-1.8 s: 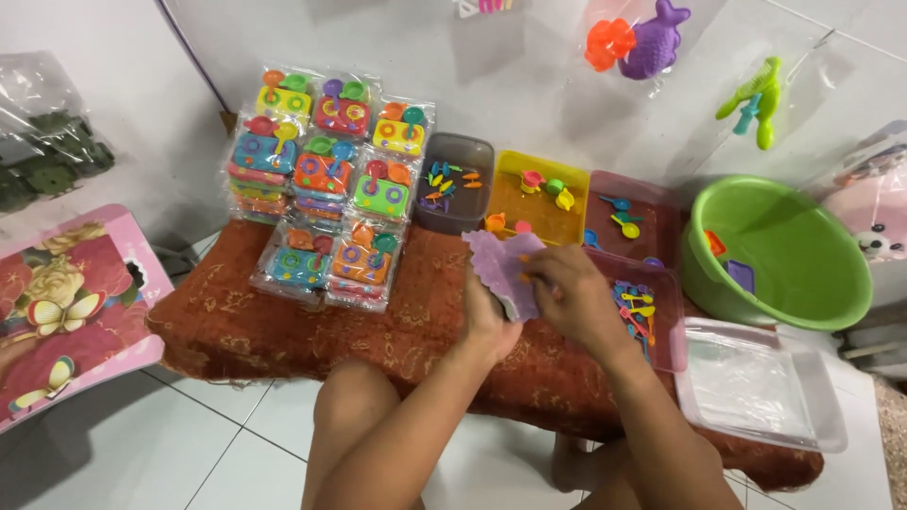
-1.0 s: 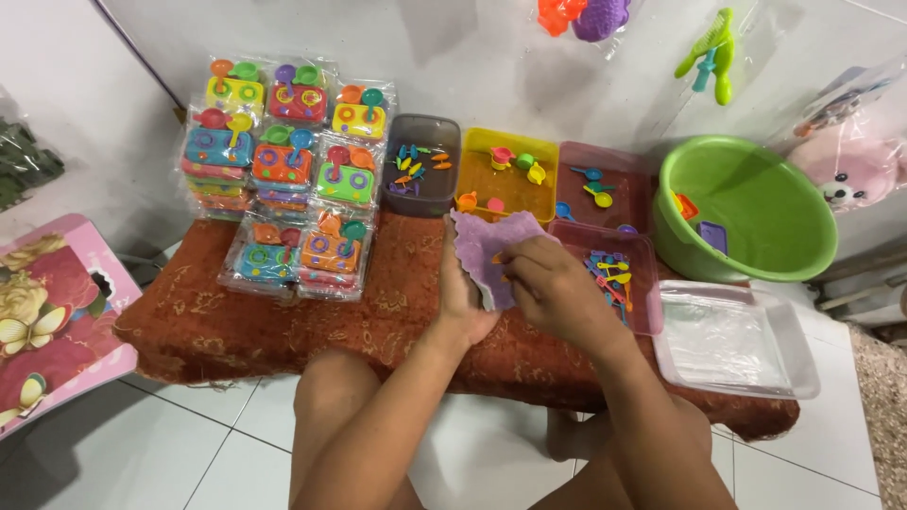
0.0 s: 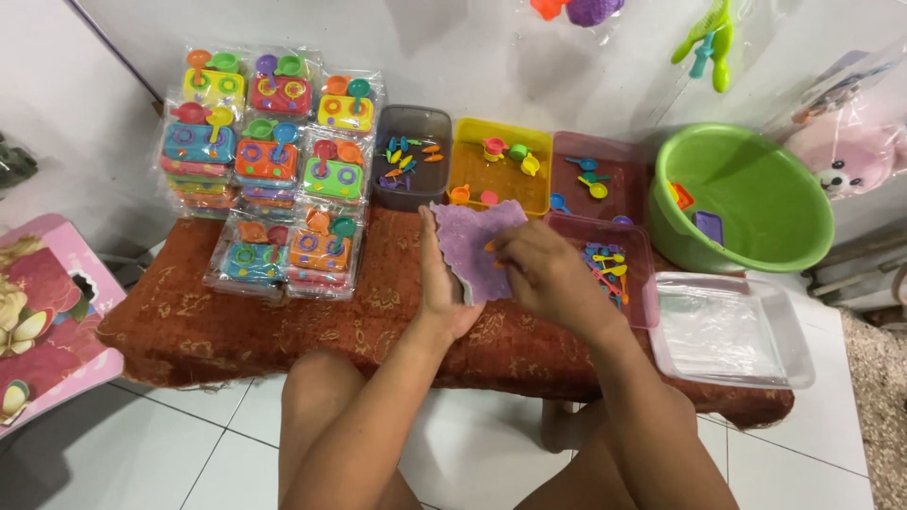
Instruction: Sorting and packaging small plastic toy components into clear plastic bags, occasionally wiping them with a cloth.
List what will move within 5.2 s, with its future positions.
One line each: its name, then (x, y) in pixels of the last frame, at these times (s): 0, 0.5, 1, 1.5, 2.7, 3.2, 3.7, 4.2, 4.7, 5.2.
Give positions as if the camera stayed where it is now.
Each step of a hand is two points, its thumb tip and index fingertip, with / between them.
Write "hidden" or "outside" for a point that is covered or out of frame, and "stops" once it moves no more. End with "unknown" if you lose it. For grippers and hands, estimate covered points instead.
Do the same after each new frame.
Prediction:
small orange toy carrots: (492, 251) (496, 236) (498, 246) (490, 254) (499, 233) (492, 241) (510, 236) (487, 241) (488, 247) (495, 242)
left hand: (413, 202)/(470, 204) (417, 208)/(473, 200) (424, 208)/(478, 204) (426, 208)/(480, 204) (458, 220)/(483, 216) (459, 223)/(486, 217) (466, 226)/(493, 220) (460, 224)/(488, 221) stops
right hand: (510, 256)/(503, 260) (506, 242)/(498, 249) (511, 252)/(506, 260) (508, 260)/(502, 262) (509, 242)/(501, 242) (506, 248)/(497, 250) (521, 246)/(512, 244) (498, 253)/(489, 252) (501, 257)/(490, 258) (505, 252)/(499, 257)

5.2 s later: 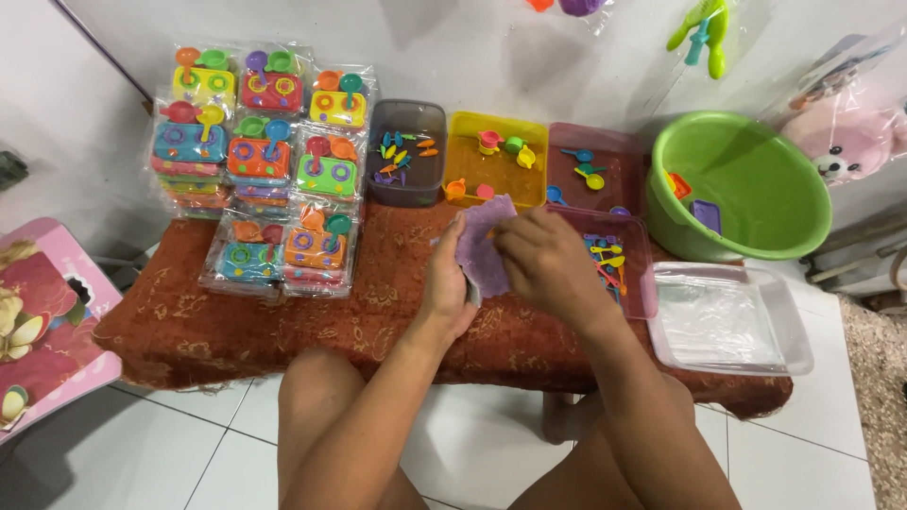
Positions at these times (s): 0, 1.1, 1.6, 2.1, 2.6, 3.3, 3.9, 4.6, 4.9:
left hand: (457, 220)/(484, 220) (455, 218)/(472, 208) (454, 220)/(463, 209) (454, 215)/(483, 213) (450, 220)/(478, 212) (455, 220)/(480, 214) (456, 220)/(486, 217) stops

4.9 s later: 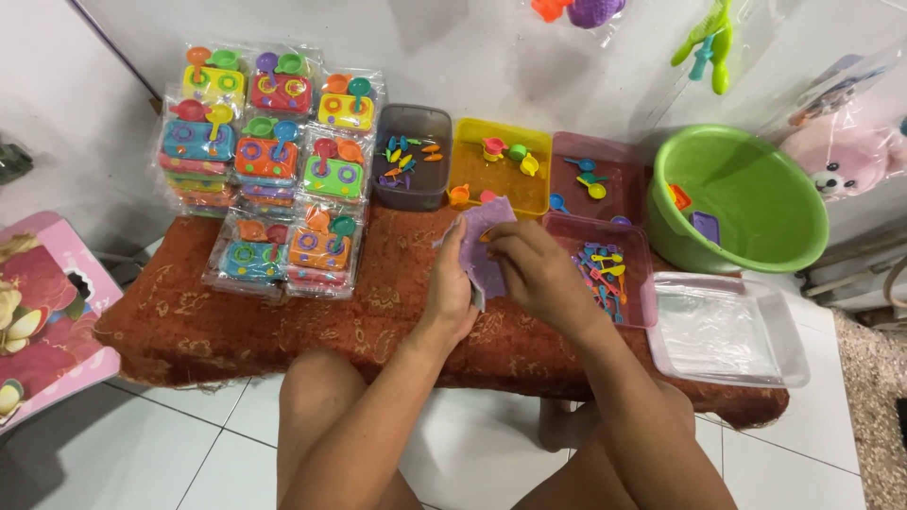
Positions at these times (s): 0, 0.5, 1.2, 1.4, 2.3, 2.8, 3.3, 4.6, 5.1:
purple cloth: (483, 245) (482, 245) (478, 242) (475, 245) (341, 192) (337, 196) (331, 193) (358, 194) (461, 246)
small green toy vegetable: hidden hidden hidden hidden hidden hidden hidden (423, 146) (462, 241)
left hand: (457, 220)/(491, 220) (458, 221)/(488, 213) (454, 216)/(491, 217) (452, 223)/(482, 221) (274, 182)/(301, 173) (270, 188)/(297, 176) (262, 188)/(291, 175) (299, 181)/(329, 169) (424, 206)/(458, 205)
right hand: (502, 247)/(492, 248) (501, 245)/(492, 246) (494, 249)/(485, 250) (488, 253)/(480, 255) (466, 239)/(467, 229) (405, 191)/(408, 187) (411, 196)/(418, 187) (429, 157)/(429, 145) (472, 249)/(468, 221)

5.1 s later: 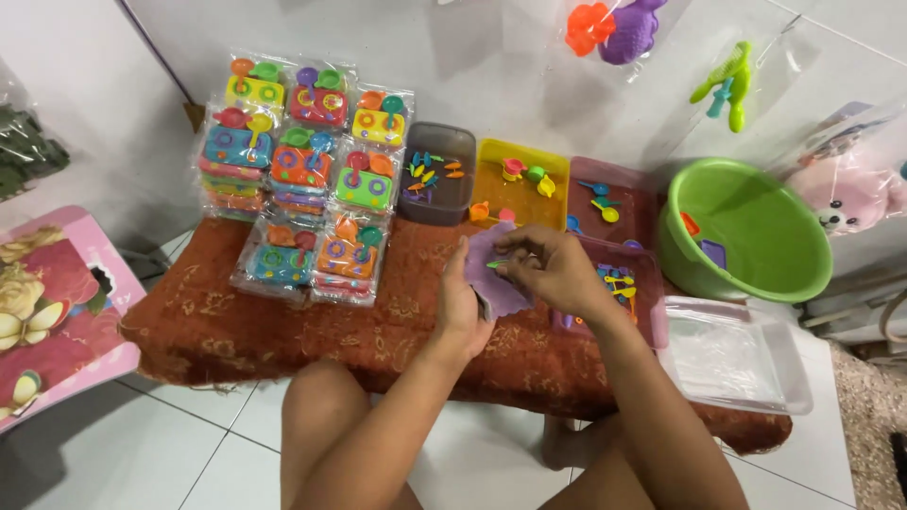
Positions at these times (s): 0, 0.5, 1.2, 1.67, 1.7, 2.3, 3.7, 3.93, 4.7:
purple cloth: (495, 271) (519, 270) (509, 258) (508, 257) (508, 258) (508, 256) (508, 264) (513, 266) (509, 260)
small green toy vegetable: (493, 265) (533, 256) (521, 248) (518, 248) (519, 248) (519, 248) (519, 258) (520, 257) (521, 251)
small green toy vegetable: hidden hidden (514, 259) (516, 257) (517, 258) (517, 269) (519, 278) (534, 264) (519, 271)
left hand: (461, 231)/(493, 231) (519, 251)/(524, 251) (495, 233)/(504, 246) (495, 239)/(508, 247) (495, 239)/(509, 246) (490, 236)/(506, 243) (493, 244)/(517, 243) (499, 243)/(521, 242) (490, 243)/(515, 238)
right hand: (503, 274)/(500, 246) (537, 260)/(540, 254) (522, 260)/(519, 255) (514, 266)/(520, 256) (513, 266)/(520, 256) (526, 270)/(522, 262) (530, 269)/(526, 271) (538, 263)/(531, 264) (531, 265)/(527, 263)

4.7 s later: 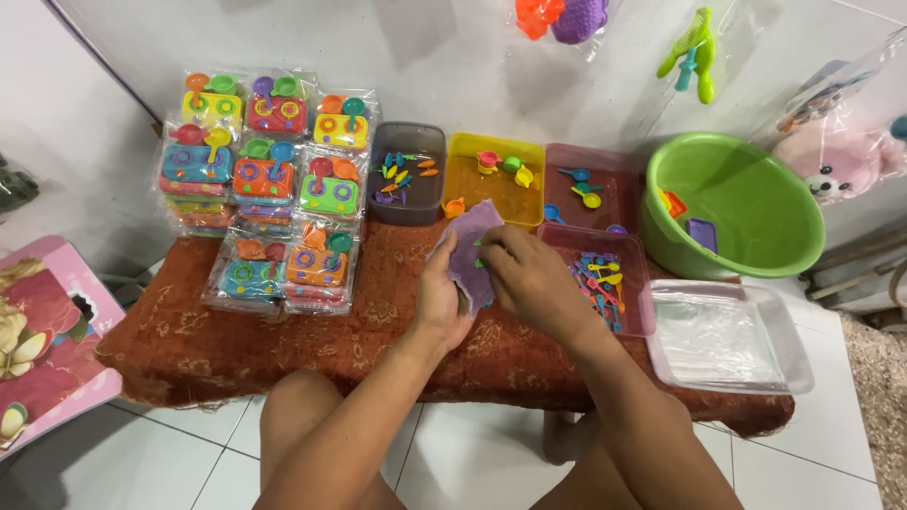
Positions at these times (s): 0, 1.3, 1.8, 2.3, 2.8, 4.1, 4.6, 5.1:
small green toy vegetable: (479, 242) hidden hidden (495, 227) hidden (499, 239) (494, 240) hidden
left hand: (451, 236)/(478, 229) (443, 230)/(475, 230) (448, 231)/(480, 231) (444, 227)/(473, 230) (430, 226)/(467, 226) (435, 233)/(469, 222) stops
right hand: (490, 256)/(486, 254) (484, 260)/(480, 260) (484, 260)/(482, 259) (483, 266)/(481, 258) (498, 257)/(493, 244) (507, 248)/(501, 241) (502, 248)/(496, 240) (501, 242)/(494, 240)

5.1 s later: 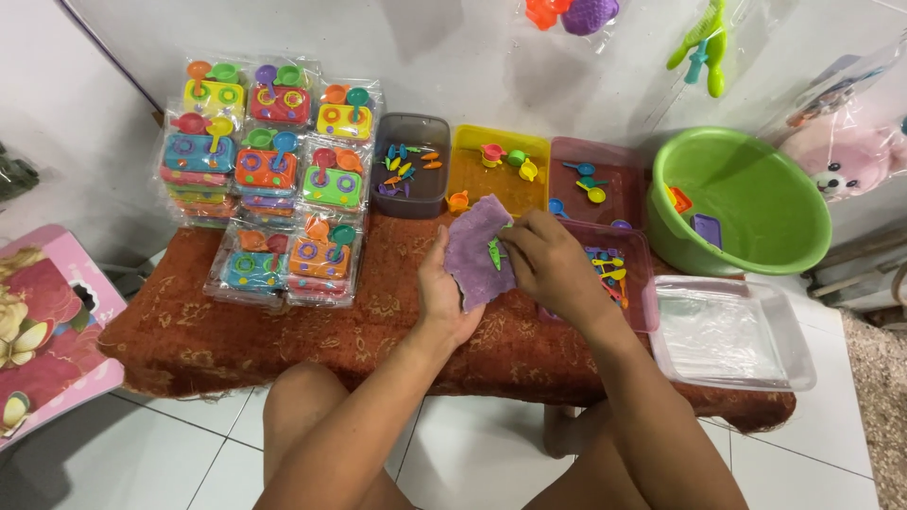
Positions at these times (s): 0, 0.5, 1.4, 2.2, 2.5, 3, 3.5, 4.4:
purple cloth: (479, 252) (478, 255) (489, 257) (460, 246) (467, 251) (481, 251) (442, 226) (457, 231)
small green toy vegetable: hidden hidden (506, 230) hidden hidden hidden (486, 260) (486, 260)
small green toy vegetable: (495, 254) (495, 256) (501, 260) (463, 250) (478, 260) (498, 250) (514, 266) (521, 286)
left hand: (441, 227)/(476, 216) (439, 227)/(474, 217) (452, 229)/(480, 223) (413, 223)/(438, 216) (433, 223)/(461, 223) (452, 223)/(477, 227) (395, 202)/(417, 198) (422, 207)/(438, 199)
right hand: (506, 238)/(499, 236) (508, 241)/(503, 238) (511, 236)/(507, 233) (514, 246)/(508, 242) (484, 260)/(479, 250) (498, 250)/(497, 241) (519, 260)/(513, 257) (595, 281)/(592, 275)

